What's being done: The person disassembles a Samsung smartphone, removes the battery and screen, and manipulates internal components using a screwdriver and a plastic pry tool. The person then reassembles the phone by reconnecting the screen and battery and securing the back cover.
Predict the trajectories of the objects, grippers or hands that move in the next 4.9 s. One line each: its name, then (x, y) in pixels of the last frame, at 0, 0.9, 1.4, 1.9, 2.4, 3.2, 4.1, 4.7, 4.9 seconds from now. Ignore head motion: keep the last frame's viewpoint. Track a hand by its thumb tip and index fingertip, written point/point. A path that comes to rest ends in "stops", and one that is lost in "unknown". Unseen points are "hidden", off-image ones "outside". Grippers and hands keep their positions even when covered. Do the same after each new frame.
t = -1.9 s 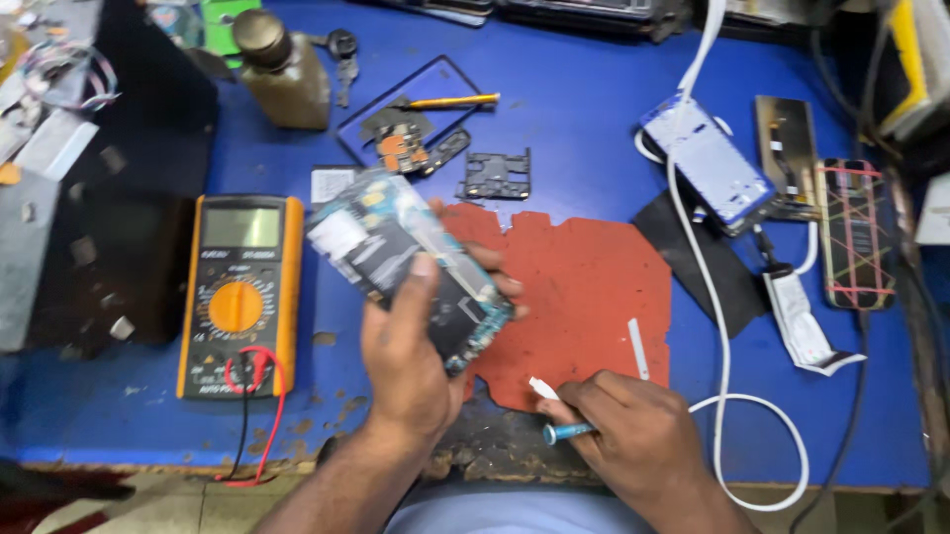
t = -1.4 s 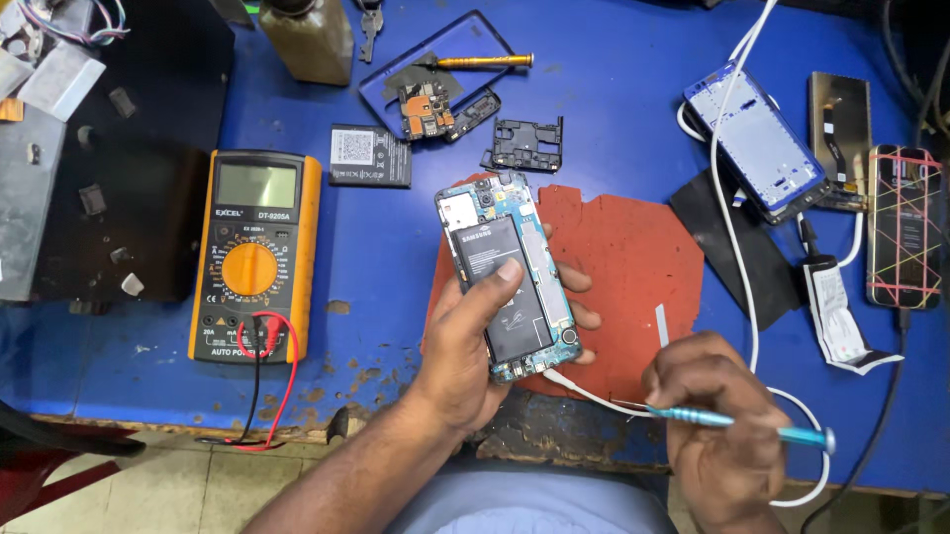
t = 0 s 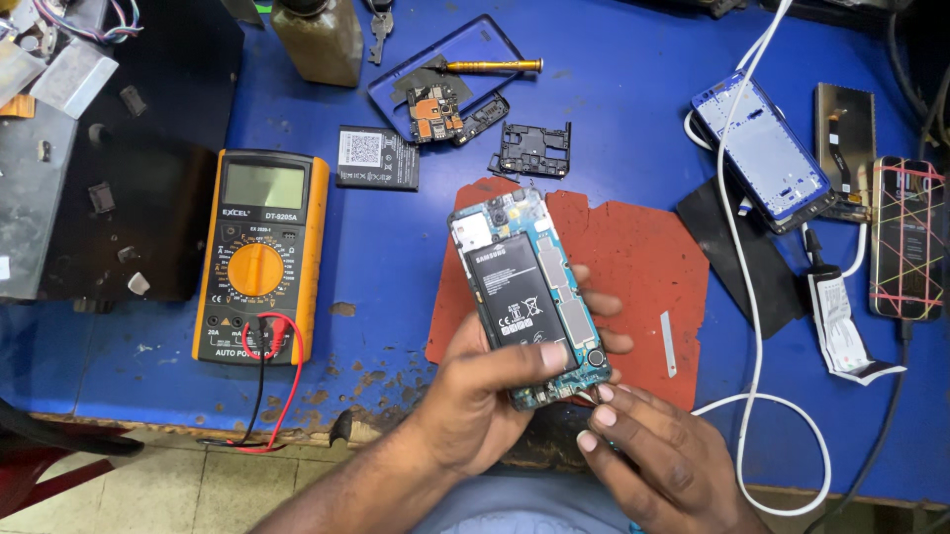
Samsung phone body with battery: (530, 298) (560, 280) (551, 281) (548, 287) (551, 291) (549, 292) (541, 286) (547, 290) (546, 293)
teal precision screwdriver: (620, 467) (608, 507) (612, 510) (669, 444) (663, 447) (665, 429) (734, 280) stops
thin flat pry blade: (668, 344) (668, 344) (668, 344) (668, 344) (668, 344) (668, 344) (679, 324) stops
left hand: (549, 346)/(583, 279) (545, 392)/(573, 274) (558, 376)/(528, 244) (550, 384)/(506, 245) (553, 388)/(512, 247) (549, 392)/(512, 250) (549, 387)/(502, 248) (557, 397)/(508, 253) (552, 401)/(501, 257)
right hand: (590, 441)/(587, 437) (568, 431)/(576, 427) (571, 432)/(577, 427) (604, 409)/(633, 410) (598, 415)/(622, 417) (611, 424)/(626, 415) (669, 352)/(678, 344) (679, 342)/(695, 331) (679, 347)/(691, 332)

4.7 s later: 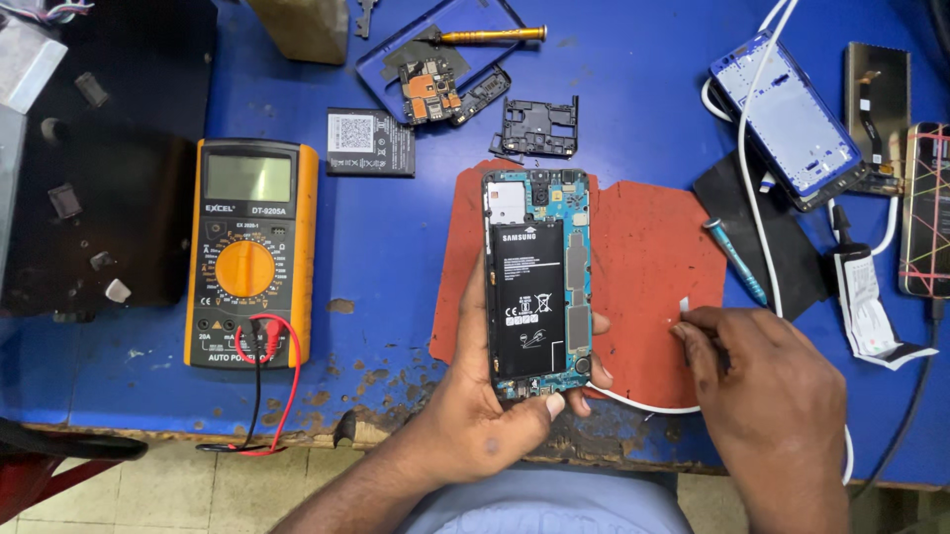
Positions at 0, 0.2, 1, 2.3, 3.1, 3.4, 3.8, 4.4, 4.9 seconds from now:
Samsung phone body with battery: (537, 283) (536, 287) (539, 289) (545, 289) (550, 290) (552, 290) (548, 278) (578, 272) (632, 255)
thin flat pry blade: (684, 309) (681, 309) hidden (574, 383) (583, 377) (578, 378) (630, 330) (684, 365) (684, 365)
left hand: (550, 396)/(494, 245) (545, 400)/(487, 251) (548, 402)/(492, 254) (547, 400)/(507, 248) (540, 407)/(513, 247) (544, 408)/(514, 249) (532, 365)/(521, 242) (511, 318)/(587, 288) (555, 340)/(524, 235)
right hand: (680, 331)/(697, 318) (679, 336)/(692, 320) (673, 353)/(685, 331) (600, 397)/(599, 374) (607, 406)/(605, 377) (606, 395)/(603, 371) (653, 342)/(655, 328) (567, 393)/(594, 367) (692, 326)/(713, 260)

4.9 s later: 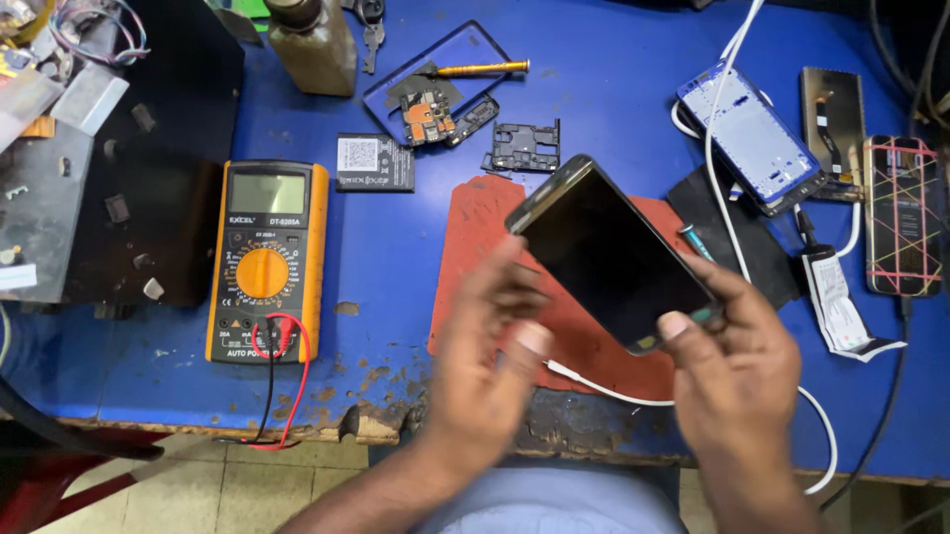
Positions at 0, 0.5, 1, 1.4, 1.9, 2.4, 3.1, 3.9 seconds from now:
Samsung phone body with battery: (615, 255) (628, 310) (598, 285) (567, 254) (577, 258) (601, 281) (530, 269) (550, 292)
phone screen panel with metallic back: (612, 252) (632, 316) (609, 331) (573, 411) (585, 421) (614, 398) (704, 243) (706, 238)
left hand: (540, 322)/(514, 235) (548, 306)/(609, 309) (526, 322)/(563, 269) (472, 276)/(560, 276) (488, 290)/(561, 274) (522, 307)/(574, 285) (485, 276)/(542, 283) (541, 297)/(571, 276)
right hand: (671, 318)/(687, 257) (679, 316)/(751, 243) (636, 327)/(705, 285) (578, 440)/(574, 357) (549, 398)/(557, 317) (562, 388)/(555, 341) (753, 279)/(745, 236) (597, 339)/(610, 267)

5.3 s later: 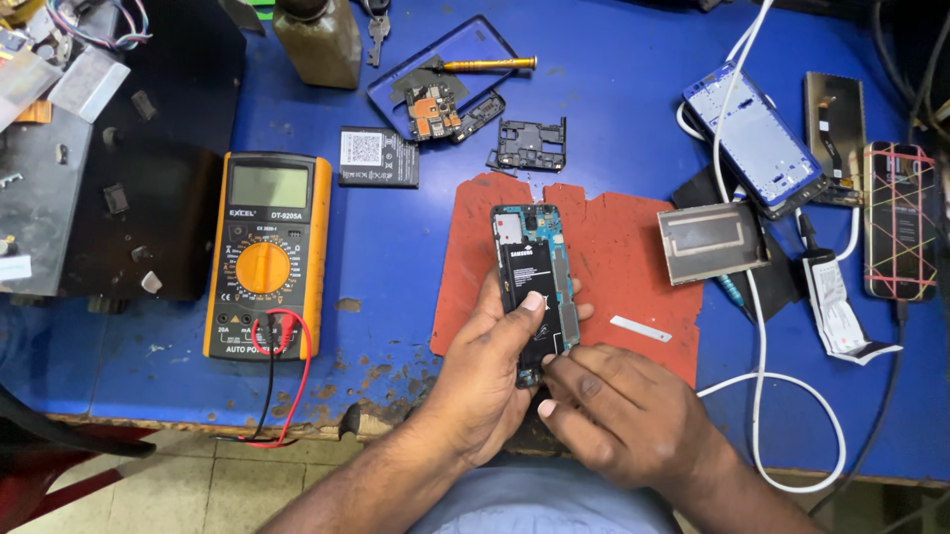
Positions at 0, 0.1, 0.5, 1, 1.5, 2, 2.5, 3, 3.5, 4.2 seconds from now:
Samsung phone body with battery: (536, 294) (536, 295) (539, 298) (547, 276) (551, 279) (557, 285) (553, 281) stops
left hand: (536, 295)/(550, 270) (535, 296)/(549, 272) (544, 299)/(551, 263) (574, 377)/(549, 262) (556, 376)/(553, 254) (565, 383)/(564, 258) (568, 379)/(560, 266) (569, 376)/(560, 268) (570, 378)/(555, 266) (566, 378)/(549, 266)
right hand: (545, 393)/(565, 401) (545, 390)/(566, 406) (578, 384)/(599, 385) (609, 369)/(626, 353) (593, 377)/(598, 346) (603, 383)/(606, 363) (600, 382)/(603, 359) (595, 384)/(592, 360) (594, 356)/(610, 348) (586, 373)/(595, 352)

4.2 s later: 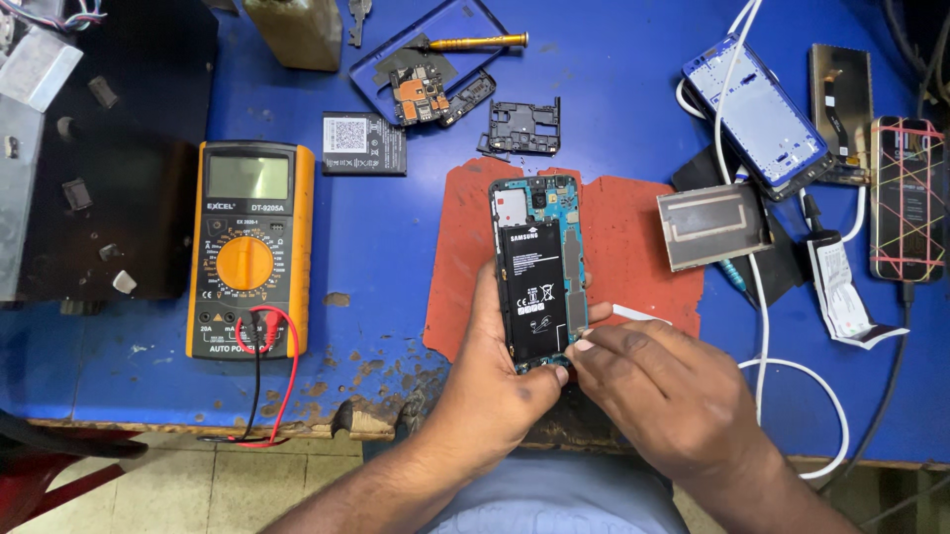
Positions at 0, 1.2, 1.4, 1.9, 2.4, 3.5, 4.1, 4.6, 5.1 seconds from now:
Samsung phone body with battery: (539, 274) (538, 278) (536, 276) (542, 280) (568, 268) (569, 270) stops
left hand: (557, 370)/(539, 254) (556, 378)/(539, 259) (559, 373)/(534, 257) (574, 377)/(552, 262) (568, 377)/(557, 297) (576, 377)/(560, 303) (571, 372)/(565, 315) (565, 375)/(571, 330) (575, 366)/(582, 352)
right hand: (577, 365)/(586, 344) (582, 350)/(601, 342) (593, 353)/(602, 340) (599, 357)/(584, 344) (606, 355)/(605, 346) (605, 359)/(604, 340) (603, 357)/(601, 342) (617, 352)/(612, 336) (626, 348)/(613, 340)

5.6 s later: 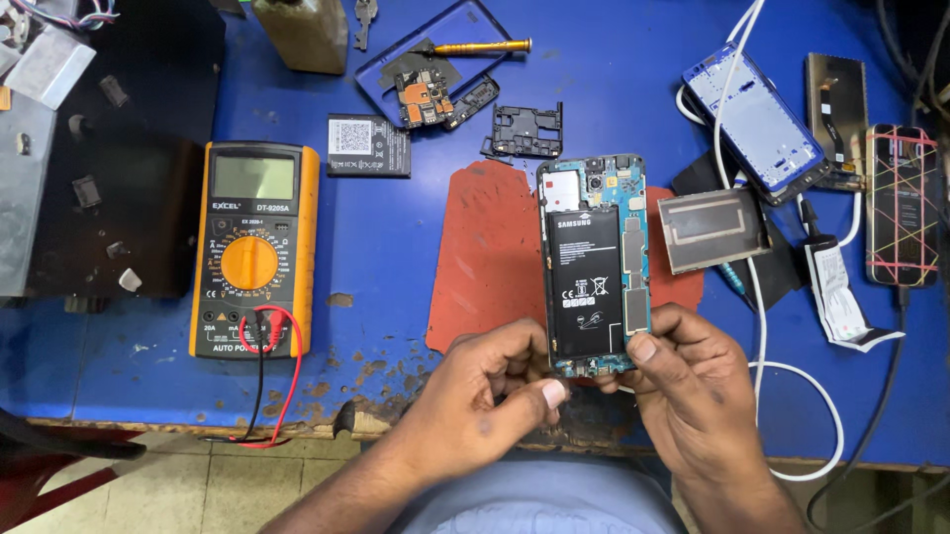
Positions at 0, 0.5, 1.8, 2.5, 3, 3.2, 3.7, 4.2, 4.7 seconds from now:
Samsung phone body with battery: (594, 266) (585, 268) (520, 303) (448, 286) (523, 315) (543, 331) (509, 304) (489, 301) (491, 301)
white charging cable: (762, 309) (762, 309) (762, 309) (776, 309) (781, 315) stops
blue and white phone frame: (754, 120) (754, 120) (754, 120) (754, 120) (754, 120) (754, 120) (754, 120) (753, 113) (871, 113)
left hand: (555, 389)/(567, 373) (565, 373)/(558, 375) (536, 329)/(553, 315) (469, 309)/(487, 303) (544, 343)/(568, 323) (564, 357)/(581, 309) (538, 312)/(537, 243) (511, 310)/(520, 242) (514, 309)/(523, 246)
right hand: (644, 341)/(632, 337) (626, 350)/(620, 339) (626, 345)/(621, 342) (655, 383)/(645, 357) (633, 363)/(650, 298) (601, 359)/(612, 300) (576, 398)/(556, 355) (739, 159)/(783, 71) (841, 148)/(905, 99)

